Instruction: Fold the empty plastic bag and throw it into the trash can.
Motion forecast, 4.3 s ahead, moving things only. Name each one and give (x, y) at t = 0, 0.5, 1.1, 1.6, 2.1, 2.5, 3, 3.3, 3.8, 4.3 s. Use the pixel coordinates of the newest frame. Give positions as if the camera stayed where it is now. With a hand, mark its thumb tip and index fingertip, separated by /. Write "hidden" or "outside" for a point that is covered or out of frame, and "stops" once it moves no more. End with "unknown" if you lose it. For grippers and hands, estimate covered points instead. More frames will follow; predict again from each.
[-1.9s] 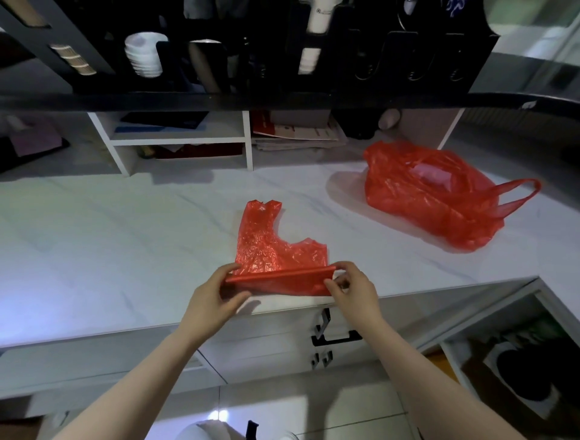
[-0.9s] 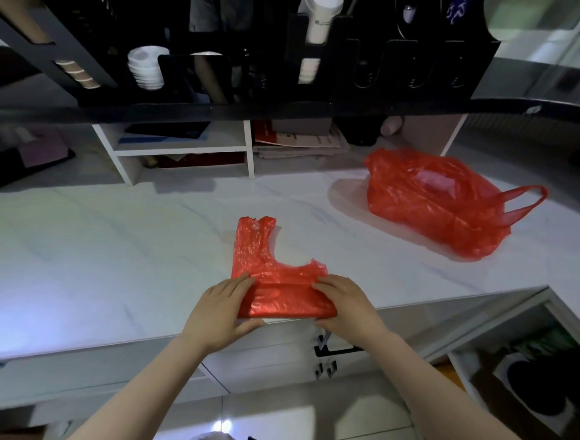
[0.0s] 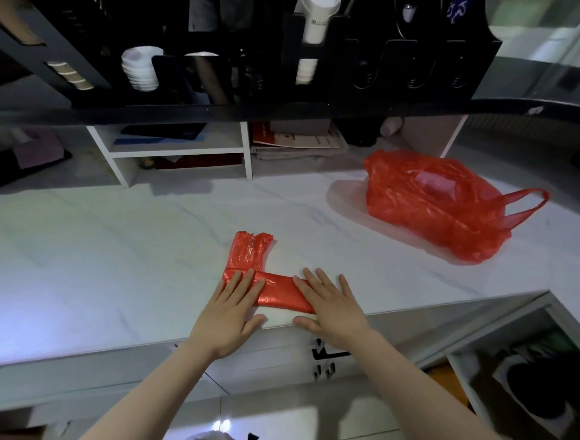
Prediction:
red plastic bag: (270, 288) (269, 300) (273, 283) (213, 253) stops
red plastic bag: (438, 205) (438, 205) (438, 205) (438, 205) (438, 205) (435, 195) (407, 182) (408, 183) (424, 208) (391, 209)
left hand: (263, 313)/(258, 276) (251, 326)/(247, 297) (262, 301)/(264, 274) (255, 251)/(245, 224) (292, 234)/(286, 210) (356, 232)/(343, 212) (429, 250)/(389, 203) (450, 264)/(414, 202) (354, 248)/(362, 237) (299, 249)/(299, 238)
right hand: (293, 314)/(296, 273) (312, 302)/(308, 293) (307, 275)/(315, 261) (326, 265)/(326, 251) (411, 250)/(427, 219) (473, 219)/(465, 220) (465, 166)/(442, 175) (468, 198)/(446, 193) (484, 229)/(479, 227) (507, 250)/(498, 245)

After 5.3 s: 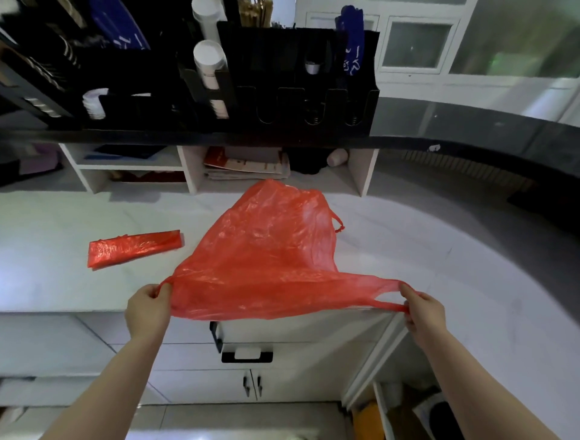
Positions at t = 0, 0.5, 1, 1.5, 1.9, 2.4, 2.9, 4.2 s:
red plastic bag: (267, 257) (292, 242) (298, 241) (299, 249) (306, 248) (299, 258) (304, 246) (277, 227)
left hand: (163, 284)/(170, 296) (199, 273)/(207, 257) (200, 269)/(205, 258) (201, 263)/(207, 259) (219, 270)/(219, 266) (199, 307)/(209, 300) (215, 280)/(218, 272) (202, 263)/(204, 253)
right hand: (402, 287)/(400, 297) (416, 292)/(401, 286) (426, 278)/(422, 272) (417, 276)/(404, 264) (405, 277)/(404, 275) (385, 289)/(382, 288) (359, 282)/(353, 259) (332, 263)/(334, 251)

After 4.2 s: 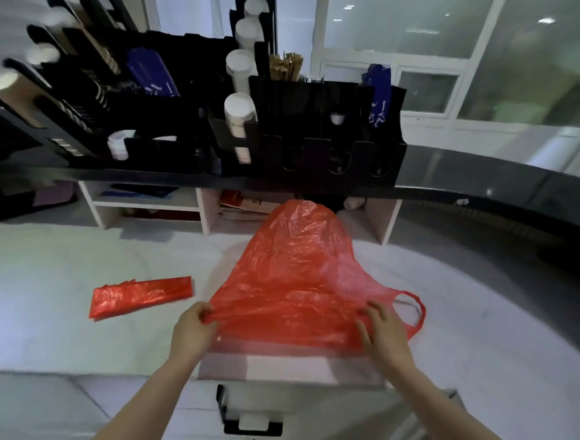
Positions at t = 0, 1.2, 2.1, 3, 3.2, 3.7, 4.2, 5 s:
red plastic bag: (299, 283) (331, 291) (339, 286) (309, 306) (310, 310) (293, 305) (315, 302) (318, 305)
left hand: (215, 322)/(219, 312) (224, 329)/(237, 308) (321, 241)/(312, 212) (282, 239)/(281, 232) (288, 242)/(289, 245) (246, 232)/(244, 239) (257, 237)/(256, 240) (249, 234)/(248, 237)
right hand: (358, 327)/(360, 313) (457, 332)/(456, 311) (346, 226)/(350, 202) (364, 273)/(350, 266) (369, 275)/(359, 272) (423, 286)/(416, 277) (436, 261)/(431, 260) (443, 253)/(441, 252)

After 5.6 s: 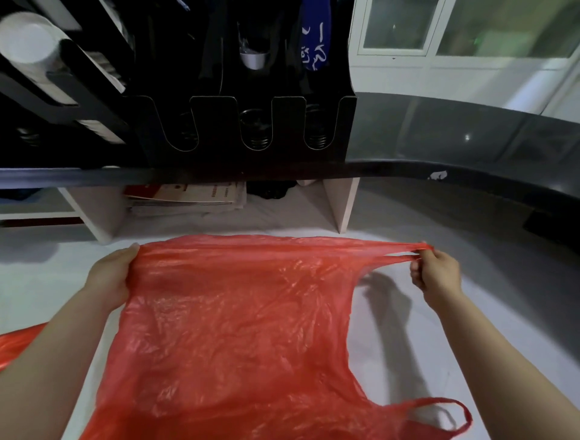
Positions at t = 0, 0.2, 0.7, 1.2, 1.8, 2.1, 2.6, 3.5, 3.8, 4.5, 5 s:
red plastic bag: (236, 343) (262, 334) (267, 336) (262, 331) (242, 313) (229, 330) (214, 338) (227, 334) (230, 336) (210, 357) (192, 378)
left hand: (140, 246)/(149, 249) (153, 244)/(160, 244) (151, 233)/(152, 234) (161, 223)/(164, 221) (160, 209)/(166, 207) (123, 233)/(128, 232) (98, 264)/(89, 260) (193, 292)/(170, 257) (191, 291)/(170, 256) (144, 352)/(139, 308) outside/(100, 404)
right hand: (422, 246)/(412, 253) (424, 235)/(414, 236) (430, 239)/(422, 236) (352, 247)/(352, 256) (225, 244)/(242, 239) (275, 269)/(279, 268) (311, 263)/(325, 269) (251, 275)/(262, 248) (301, 255)/(315, 236) (263, 340)/(268, 315) outside

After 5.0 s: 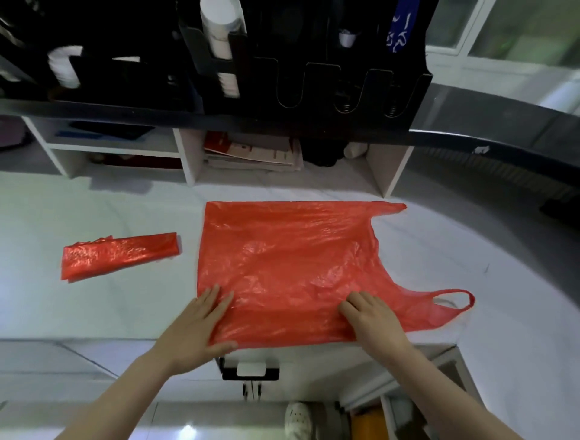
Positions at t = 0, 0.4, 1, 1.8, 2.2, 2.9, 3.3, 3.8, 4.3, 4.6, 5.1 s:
red plastic bag: (292, 272) (298, 269) (298, 272) (301, 273) (300, 268) (362, 269) (411, 277) (436, 278) (432, 274) (408, 264) (348, 274)
left hand: (239, 343)/(226, 283) (237, 345)/(229, 282) (229, 348)/(232, 291) (183, 343)/(208, 320) (191, 320)/(213, 301) (258, 331)/(274, 307) (302, 292)/(312, 262) (340, 293)/(345, 262) (336, 283)/(338, 253) (356, 331)/(379, 307) (268, 334)/(278, 316)
right hand: (359, 324)/(349, 320) (412, 336)/(405, 318) (388, 353)/(401, 310) (417, 335)/(411, 325) (424, 328)/(414, 322) (345, 333)/(335, 321) (415, 369)/(415, 344) (470, 389)/(468, 383) (460, 391)/(454, 371) (404, 347)/(395, 331) (393, 355)/(404, 308)

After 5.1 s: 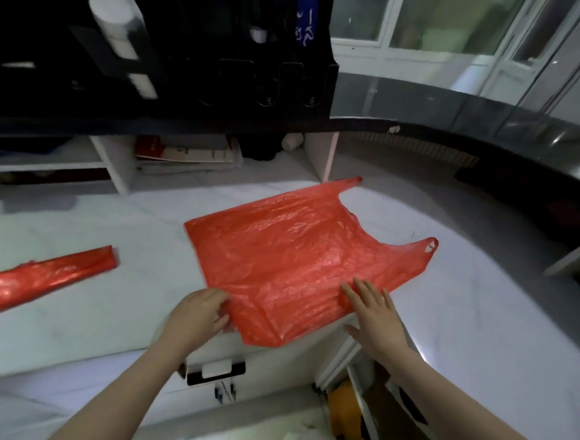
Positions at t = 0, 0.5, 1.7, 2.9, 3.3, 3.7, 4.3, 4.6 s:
red plastic bag: (290, 257) (288, 264) (276, 251) (253, 246) (256, 249) (262, 249) (264, 243) (263, 243)
left hand: (220, 327)/(228, 308) (203, 335)/(234, 300) (196, 294)/(201, 294) (143, 267)/(155, 275) (163, 273)/(159, 290) (170, 276)/(155, 276) (243, 256)/(230, 229) (244, 256)/(228, 228)
right hand: (340, 322)/(343, 279) (351, 310)/(345, 296) (387, 268)/(378, 262) (330, 245)/(332, 247) (326, 244)/(337, 250) (332, 245)/(342, 252) (333, 241)/(347, 249) (343, 236)/(349, 246)

